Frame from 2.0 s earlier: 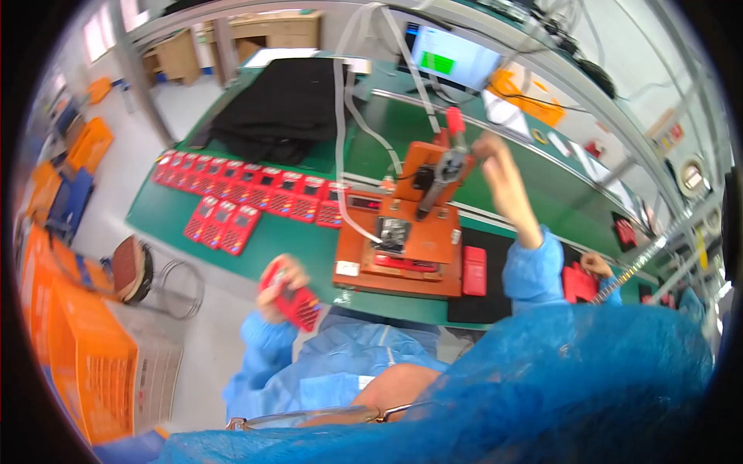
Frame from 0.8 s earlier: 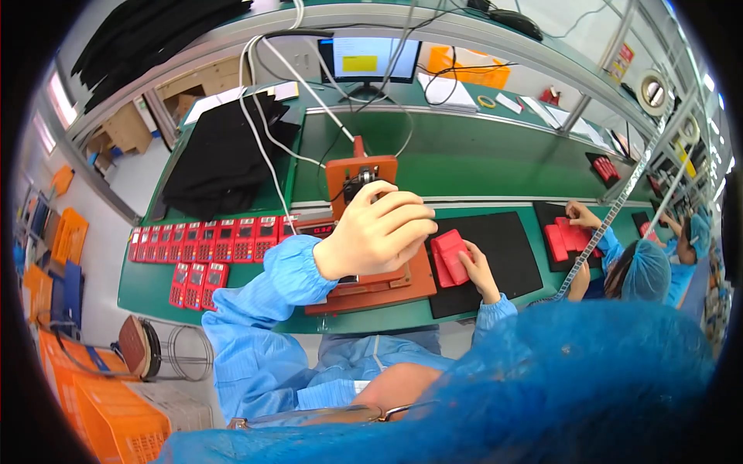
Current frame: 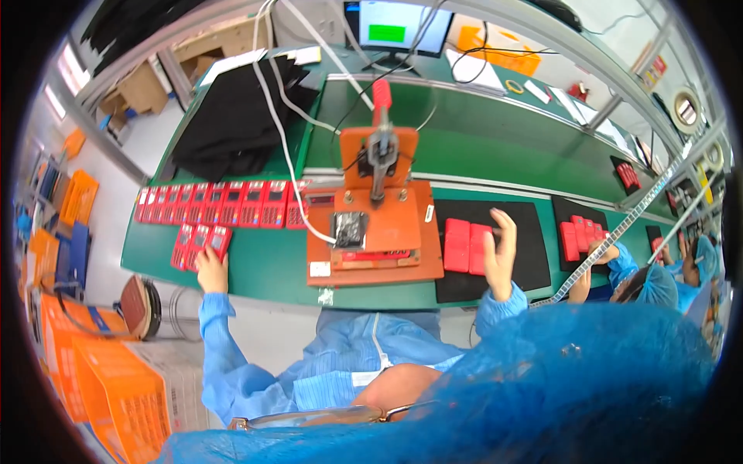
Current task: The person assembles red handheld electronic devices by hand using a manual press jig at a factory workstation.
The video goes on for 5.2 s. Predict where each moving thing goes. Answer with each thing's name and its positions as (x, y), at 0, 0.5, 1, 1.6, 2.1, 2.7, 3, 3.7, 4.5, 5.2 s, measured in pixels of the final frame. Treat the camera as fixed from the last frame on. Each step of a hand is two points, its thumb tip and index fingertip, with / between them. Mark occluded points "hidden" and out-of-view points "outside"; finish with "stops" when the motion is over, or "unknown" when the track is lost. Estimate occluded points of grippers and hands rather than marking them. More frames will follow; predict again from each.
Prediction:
red handheld keypad device: (378, 255) (378, 255) (360, 252) (337, 272) (296, 307) (486, 250) (491, 239) (507, 239) (580, 234) (580, 234)
red handheld keypad device: (217, 244) (389, 316) (436, 261) (373, 253) stops
red handheld keypad device: (199, 246) (199, 246) (199, 246) (199, 246) (199, 246) (199, 246) (199, 246) (205, 257) (226, 288) (259, 327)
red-handled press lever: (381, 95) (381, 95) (381, 95) (381, 95) (393, 98) (373, 96) (365, 96) (372, 98) stops
left hand: (224, 256)/(205, 245) (363, 313)/(359, 303) (337, 250)/(332, 219) (381, 195)/(408, 189) (266, 290)/(290, 255) (436, 220)/(440, 200) (394, 52)/(380, 32) (200, 246)/(191, 238) (352, 265)/(353, 229) (232, 320)/(239, 297)
right hand: (486, 234)/(494, 214) (362, 331)/(355, 298) (432, 280)/(430, 249) (380, 259)/(373, 239) (382, 97)/(389, 49) (482, 260)/(490, 243) (491, 242)/(502, 231) (502, 246)/(509, 225) (470, 278)/(472, 247) (430, 244)/(418, 226)

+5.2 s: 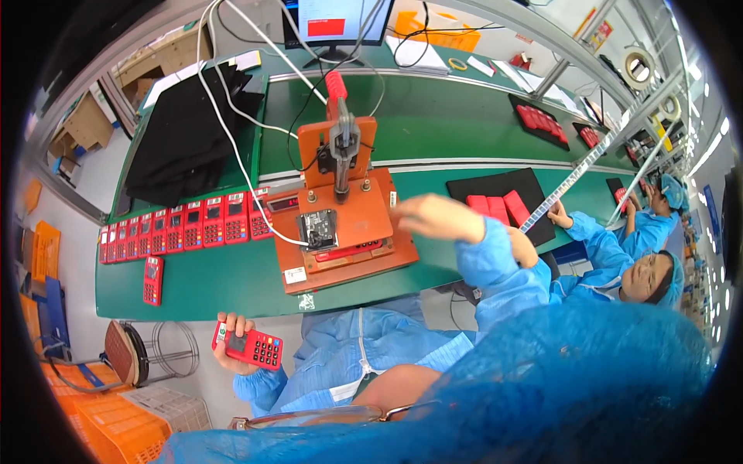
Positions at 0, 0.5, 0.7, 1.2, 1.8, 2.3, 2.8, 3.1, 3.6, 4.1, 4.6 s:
red handheld keypad device: (348, 251) (348, 251) (348, 251) (348, 251) (348, 251) (293, 262) (250, 331) (257, 321) (278, 327) (518, 209) (542, 213)
red handheld keypad device: (248, 346) (283, 326) (310, 319) (471, 270) (464, 240) (382, 246) (348, 249) (357, 247) stops
red-handled press lever: (336, 87) (350, 206) (346, 199) (343, 144) (342, 83) (342, 83) (342, 83) (342, 83) (345, 189) (337, 137) (330, 86)
left hand: (219, 343)/(221, 317) (244, 321)/(240, 285) (265, 316)/(236, 283) (398, 220)/(412, 196) (284, 261)/(274, 244) (275, 274)/(261, 246) (208, 324)/(225, 302) (215, 311)/(228, 283) (237, 330)/(217, 296) (395, 234)/(406, 193) (340, 53)/(331, 40)
right hand: (406, 230)/(391, 213) (341, 241)/(341, 227) (353, 315)/(344, 273) (470, 279)/(458, 256) (453, 265)/(462, 234) (389, 257)/(384, 230) (367, 255)/(356, 230) (417, 172)/(405, 141) (354, 280)/(348, 247) (508, 207)/(513, 198) (478, 201)/(486, 179)

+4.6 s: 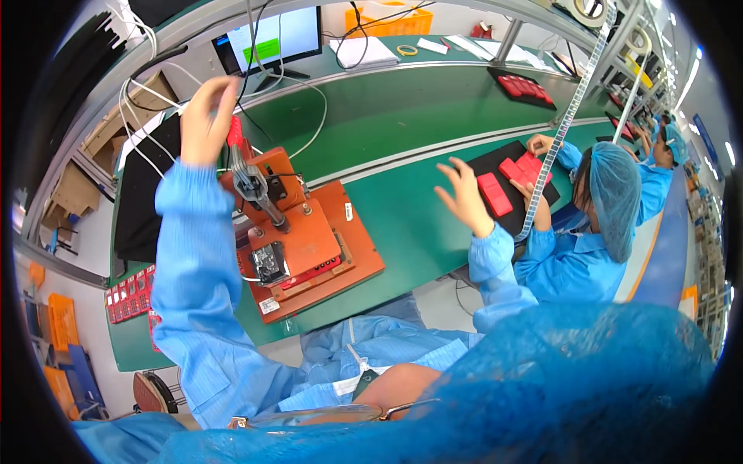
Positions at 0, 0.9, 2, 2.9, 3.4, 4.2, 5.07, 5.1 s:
red handheld keypad device: (311, 273) (360, 273) (483, 204) stops
red handheld keypad device: (154, 331) (159, 311) (325, 331) (324, 269) stops
black rectangular mat: hidden hidden (149, 200) (153, 188) (117, 294) (485, 122) (421, 210) (421, 210)
red-handled press lever: (236, 132) (241, 129) (241, 129) (241, 129) (286, 223) hidden (251, 126) (251, 126)
left hand: (239, 96)/(231, 85) (166, 313)/(151, 312) (307, 338)/(299, 322) (153, 163)/(148, 164) (135, 370)/(142, 389) (332, 255)/(321, 209) (225, 310)/(189, 310) (219, 308)/(185, 309)
right hand: (440, 190)/(442, 166) (379, 289)/(366, 258) (354, 349)/(319, 318) (352, 219)/(342, 209) (293, 271)/(278, 276) (482, 200)/(507, 169) (462, 218)/(501, 206) (448, 211)/(489, 193)

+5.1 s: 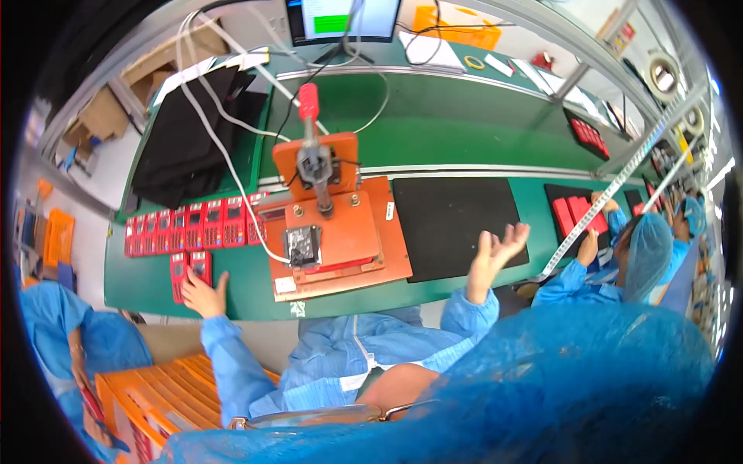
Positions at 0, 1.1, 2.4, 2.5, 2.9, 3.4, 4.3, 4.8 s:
red handheld keypad device: (346, 263) (318, 263) (267, 320) (261, 315) (459, 214) (500, 214) stops
red handheld keypad device: (200, 269) (418, 246) hidden hidden hidden (336, 263) (336, 263) (342, 259)
red handheld keypad device: (179, 277) (179, 277) (179, 277) hidden hidden hidden (266, 308) (465, 239)
red-handled press lever: (308, 101) (308, 101) (323, 227) (324, 214) (315, 183) (303, 134) (324, 91) (324, 91)
left hand: (224, 275)/(188, 269) (302, 273)/(289, 240) (254, 335)/(242, 290) (265, 333)/(236, 285) (375, 262)/(380, 223) (361, 35)/outside (263, 306)/(255, 286) (322, 272)/(308, 234)
right hand: (484, 234)/(526, 225) (422, 272)/(417, 236) (313, 262)/(292, 264) (328, 293)/(307, 264) (461, 217)/(466, 200) (492, 196)/(502, 179) (341, 331)/(364, 262) (489, 247)/(457, 231)

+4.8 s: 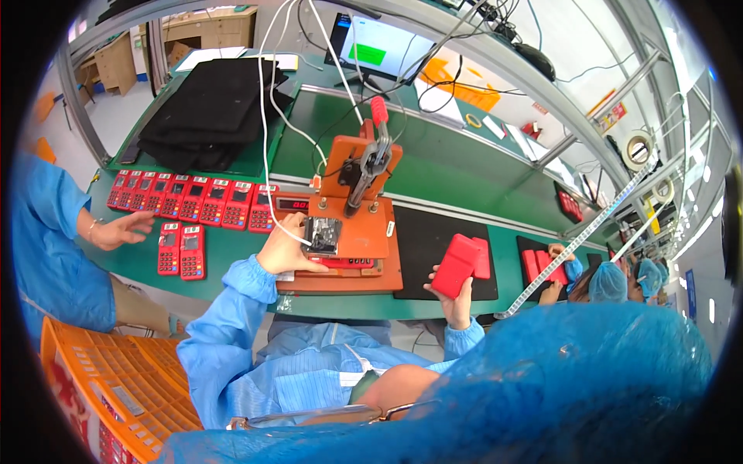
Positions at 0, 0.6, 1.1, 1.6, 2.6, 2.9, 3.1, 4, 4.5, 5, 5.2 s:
red handheld keypad device: (344, 262) (232, 292) (291, 280) (380, 294) (464, 264) stops
red handheld keypad device: (456, 266) (333, 261) (344, 262) (344, 262) (344, 262) (344, 262) (344, 262) (314, 261) (217, 322) (296, 290) (325, 281)
red handheld keypad device: (192, 252) (192, 252) (192, 252) (192, 252) (192, 252) (193, 245) (211, 263) (396, 272) (341, 263) stops
red-handled press lever: (378, 111) (378, 111) (368, 110) (381, 112) (381, 112) (381, 112) (381, 112) (381, 112) (381, 112) (373, 224) (374, 210)
left hand: (323, 270)/(319, 231) (202, 286)/(218, 258) (291, 284)/(302, 246) (418, 320)/(432, 258) (240, 192)/(212, 170) (199, 236)/(191, 224) (199, 245)/(195, 233) (300, 273)/(297, 233) (191, 313)/(203, 282) (289, 316)/(268, 262) (340, 315)/(301, 263)
right hand: (474, 276)/(447, 260) (339, 272)/(335, 246) (374, 100)/(374, 82) (370, 303)/(395, 285) (463, 286)/(476, 269) (425, 263)/(433, 239) (402, 287)/(406, 268) (400, 289)/(397, 262) (374, 270)/(362, 247) (346, 227)/(343, 209) (337, 304)/(346, 258)

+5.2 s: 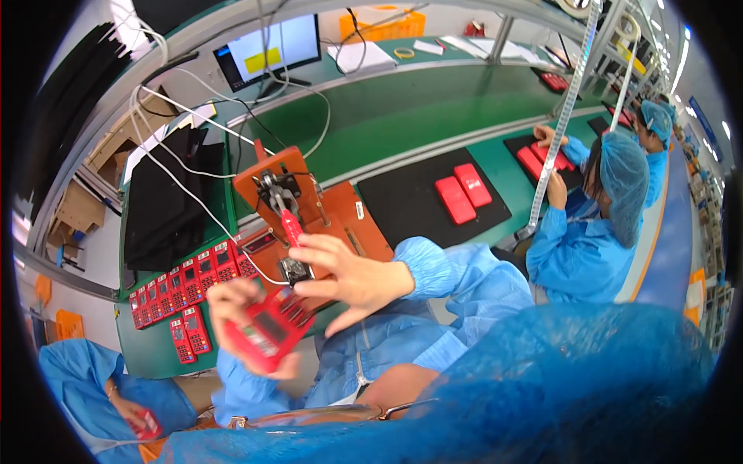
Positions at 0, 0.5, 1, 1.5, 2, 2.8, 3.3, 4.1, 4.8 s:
red handheld keypad device: (269, 327) (426, 204) stops
red handheld keypad device: (326, 270) (326, 270) (326, 270) (326, 270) (326, 270) (242, 355) (273, 316) (412, 214) (421, 199)
red handheld keypad device: (196, 329) (196, 329) (208, 323) (221, 317) (395, 272) (314, 274) (320, 270) stops
red-handled press lever: (293, 227) (267, 177) (247, 129) (247, 129) (247, 129) (247, 129) (242, 118) (249, 124) (253, 127)
left hand: (309, 343)/(254, 316) (350, 241)/(335, 190) (224, 166)/(207, 154) (226, 325)/(215, 322) (321, 302)/(296, 286) (217, 369)/(218, 337) (276, 335)/(256, 295) (353, 240)/(336, 211) (227, 151)/(214, 140)
right hand: (325, 320)/(294, 286) (424, 211)/(434, 186) (409, 214)/(411, 179) (387, 244)/(378, 222) (399, 284)/(382, 264) (334, 280)/(316, 259) (240, 130)/(234, 103) (404, 226)/(416, 194) (419, 214)/(423, 185)

